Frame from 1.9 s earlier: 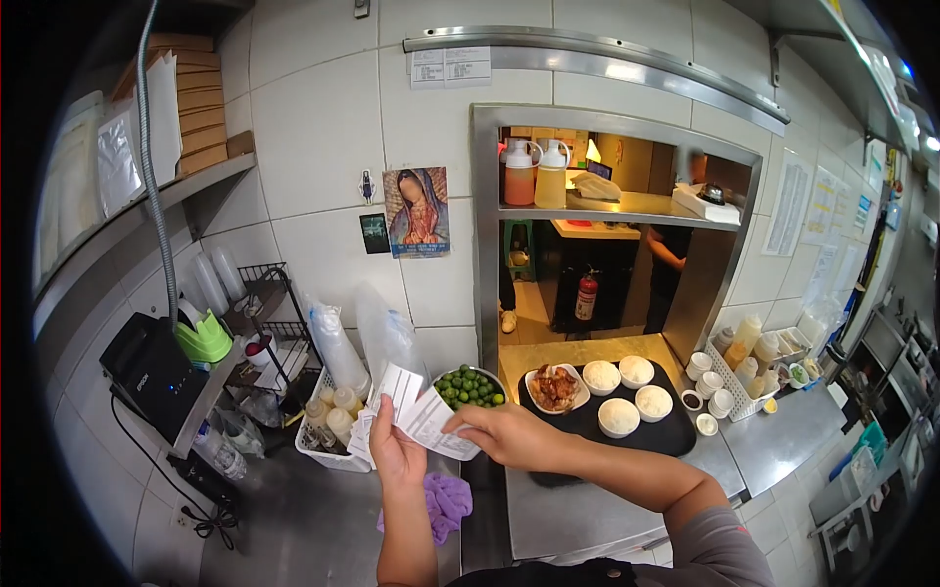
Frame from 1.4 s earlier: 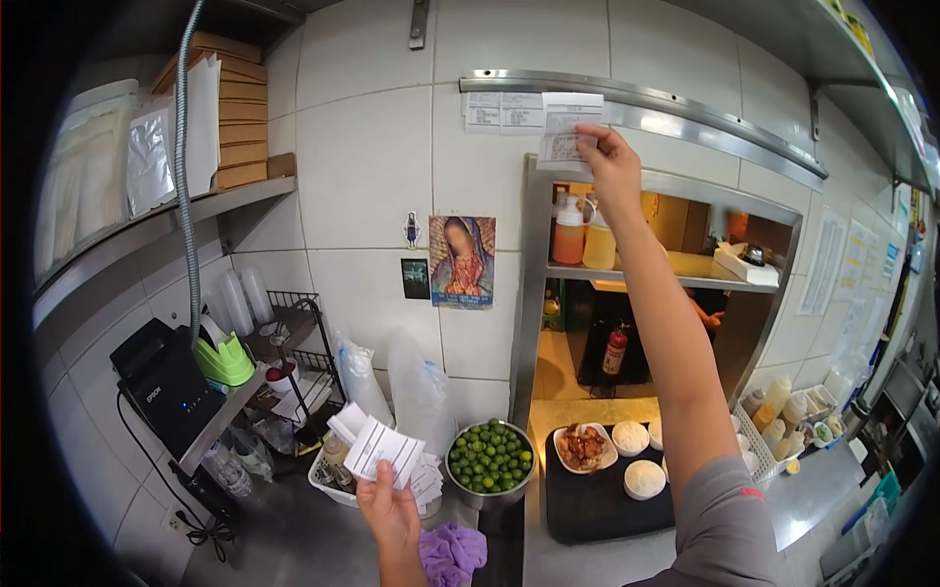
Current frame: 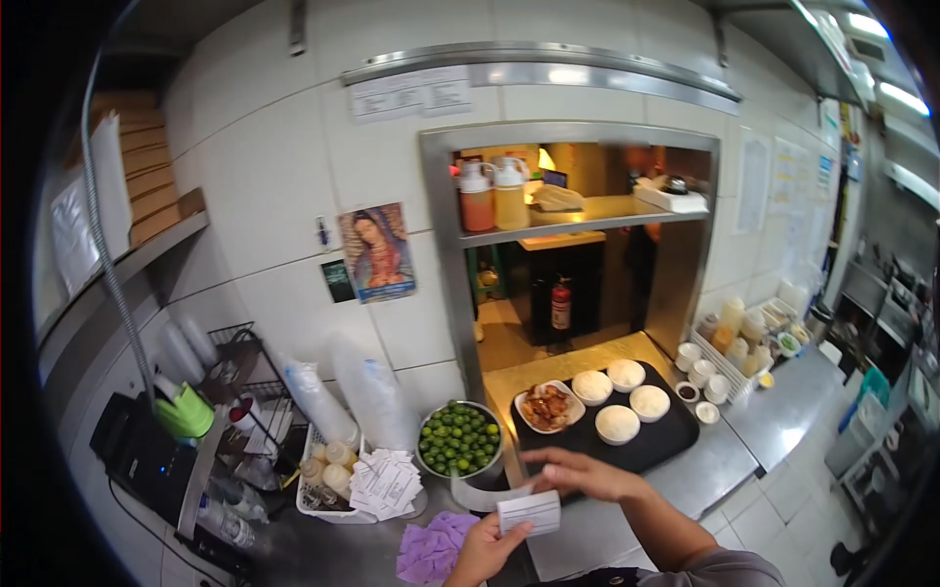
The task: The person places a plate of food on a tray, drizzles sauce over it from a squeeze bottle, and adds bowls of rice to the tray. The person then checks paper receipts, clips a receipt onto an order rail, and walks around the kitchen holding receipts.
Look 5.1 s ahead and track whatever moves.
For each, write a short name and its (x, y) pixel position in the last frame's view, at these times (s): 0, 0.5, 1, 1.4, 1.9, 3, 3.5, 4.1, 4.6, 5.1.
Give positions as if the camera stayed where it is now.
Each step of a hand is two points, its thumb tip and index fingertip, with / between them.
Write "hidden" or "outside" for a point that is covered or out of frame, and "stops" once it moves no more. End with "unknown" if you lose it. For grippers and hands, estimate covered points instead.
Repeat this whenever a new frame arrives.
white printed paper receipt: (529, 514) (673, 533) (836, 488) (897, 477) hidden hidden hidden hidden hidden hidden
white printed paper receipt: hidden (702, 514) (875, 464) hidden hidden hidden hidden hidden hidden hidden
left hand: (524, 524)/(530, 517) (687, 532)/(678, 526) (837, 489)/(839, 470) (898, 471)/(896, 477) unknown
right hand: (543, 469)/(523, 461) (697, 504)/(688, 494) (886, 459)/(885, 459) unknown

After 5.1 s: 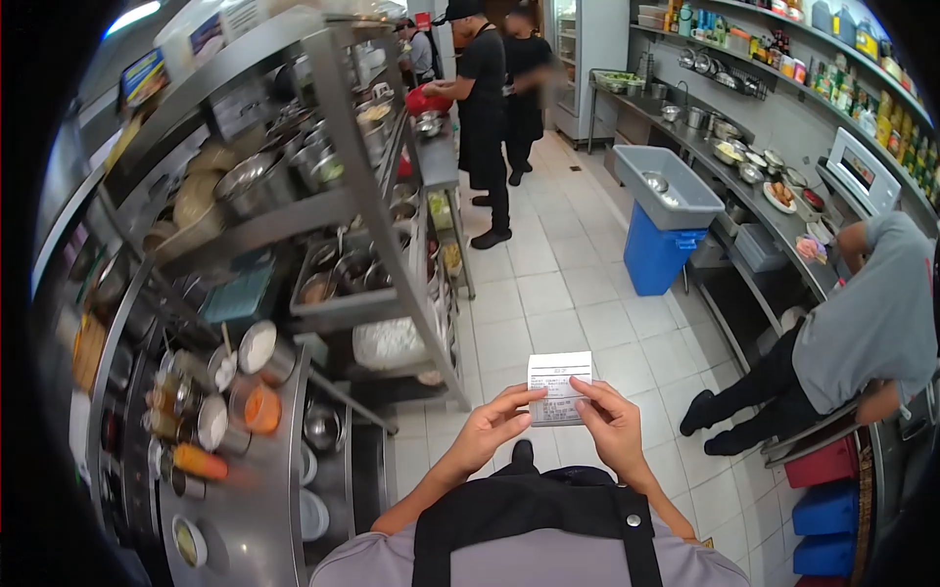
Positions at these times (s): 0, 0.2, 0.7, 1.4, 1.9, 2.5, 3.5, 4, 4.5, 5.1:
white printed paper receipt: (560, 389) (569, 274) (567, 150) (471, 68) (411, 43) (354, 43) hidden hidden hidden hidden
left hand: (528, 418)/(546, 396) (551, 287)/(566, 269) (520, 176)/(525, 178) (454, 127)/(457, 128) (444, 131)/(443, 132) (465, 124)/(459, 128) (605, 172)/(608, 176) (721, 287)/(712, 289) (802, 415)/(793, 420) (845, 563)/(838, 564)
right hand: (578, 406)/(571, 382) (585, 295)/(577, 273) (578, 153)/(574, 148) (481, 68)/(478, 67) (418, 42)/(414, 40) (361, 39)/(355, 37) (531, 112)/(528, 116) (707, 232)/(711, 250) (851, 434)/(842, 434) unknown

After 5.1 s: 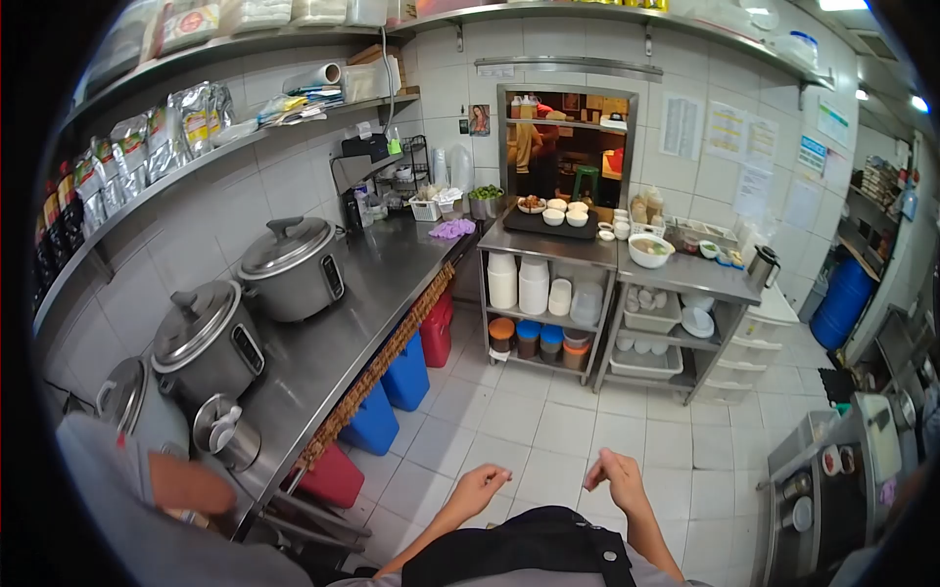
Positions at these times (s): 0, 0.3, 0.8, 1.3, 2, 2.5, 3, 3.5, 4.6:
white printed paper receipt: hidden hidden (367, 132) (367, 132) (378, 131) (429, 133) (508, 78) (511, 72) (506, 80)
white printed paper receipt: hidden hidden hidden hidden hidden (406, 141) (423, 154) (426, 167) (488, 228)
white printed paper receipt: hidden hidden hidden hidden hidden (394, 141) (412, 154) (415, 165) (503, 196)
left hand: (506, 475)/(507, 478) (464, 380)/(466, 385) (431, 265)/(434, 271) (408, 244)/(412, 249) (392, 179)/(390, 183) (405, 137)/(400, 137) (424, 153)/(419, 152) (429, 166)/(425, 166) (488, 227)/(493, 227)
right hand: (606, 450)/(592, 478) (526, 320)/(519, 329) (461, 222)/(465, 225) (393, 138)/(392, 134) (379, 130)/(376, 128) (437, 142)/(433, 140) (520, 78)/(520, 73) (524, 68)/(525, 63) (500, 195)/(510, 189)

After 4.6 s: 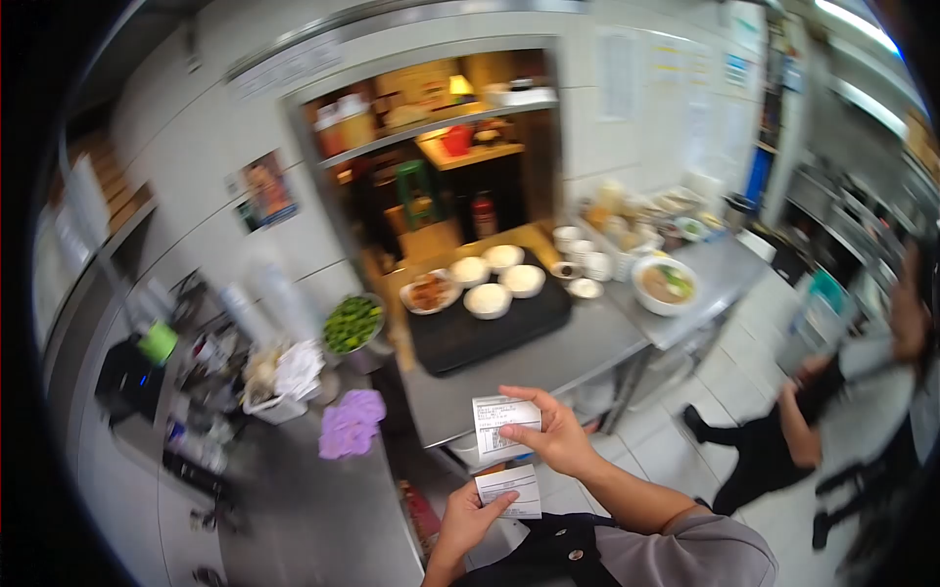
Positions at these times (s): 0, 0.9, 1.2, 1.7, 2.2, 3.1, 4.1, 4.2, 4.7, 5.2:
white printed paper receipt: (508, 492) (879, 370) (884, 355) (908, 272) (924, 206) (922, 190) hidden hidden hidden hidden
white printed paper receipt: (505, 426) (901, 420) (905, 389) (923, 358) (934, 338) (932, 349) hidden hidden hidden hidden
left hand: (512, 494)/(510, 478) (881, 345)/(880, 365) (885, 337)/(884, 350) (905, 275)/(909, 264) (921, 206)/(923, 203) (923, 193)/(921, 184) unknown
right hand: (502, 433)/(499, 389) (898, 434)/(908, 412) (904, 397)/(910, 383) (923, 362)/(927, 354) (934, 342)/(938, 336) (931, 350)/(935, 351) unknown

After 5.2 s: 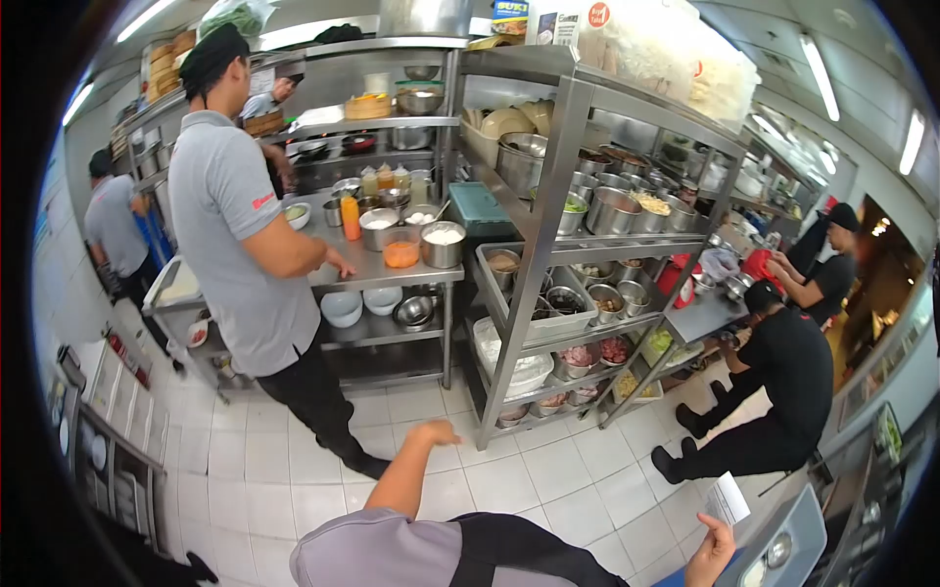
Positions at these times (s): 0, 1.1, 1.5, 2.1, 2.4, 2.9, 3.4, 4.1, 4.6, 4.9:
white printed paper receipt: (724, 502) (761, 173) (749, 156) hidden hidden hidden hidden hidden hidden hidden
left hand: (462, 445)/(447, 434) (541, 426)/(534, 429) (580, 435)/(574, 441) (596, 467)/(588, 474) (570, 492)/(560, 491) (579, 445)/(564, 433) (395, 441)/(394, 434) outside outside outside
right hand: (714, 531)/(708, 513) (767, 179)/(769, 171) (754, 164)/(753, 152) (797, 179)/(798, 174) (760, 253)/(754, 243) (599, 445)/(567, 410) (336, 396)/(319, 389) (225, 306)/(223, 307) (247, 502)/(250, 506) (215, 522)/(227, 521)

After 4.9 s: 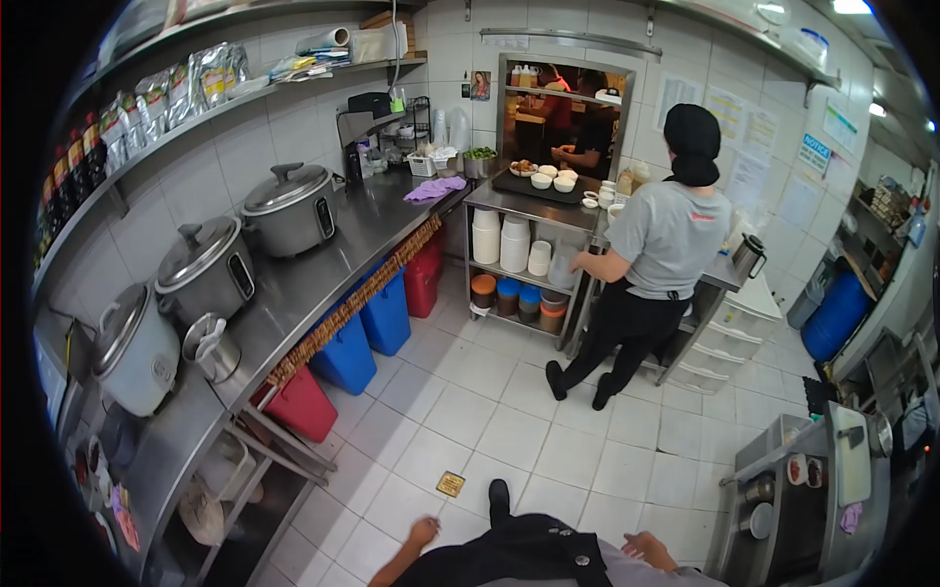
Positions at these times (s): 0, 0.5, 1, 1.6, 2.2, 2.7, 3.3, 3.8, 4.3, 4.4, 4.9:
left hand: (432, 518)/(436, 520) (406, 450)/(405, 456) (405, 333)/(399, 338) (469, 247)/(470, 258) (486, 207)/(486, 216) (490, 203)/(489, 210) (490, 213)/(490, 221) (489, 197)/(487, 203) (501, 179)/(503, 181) (503, 176)/(506, 176) (502, 192)/(509, 187)
right hand: (624, 536)/(622, 545) (519, 330)/(517, 331) (545, 329)/(549, 336) (536, 127)/(527, 131) (507, 106)/(505, 111) (495, 143)/(496, 144) (436, 92)/(435, 98) (432, 100)/(434, 106) (446, 103)/(447, 99) (446, 102)/(447, 95) (506, 236)/(500, 237)

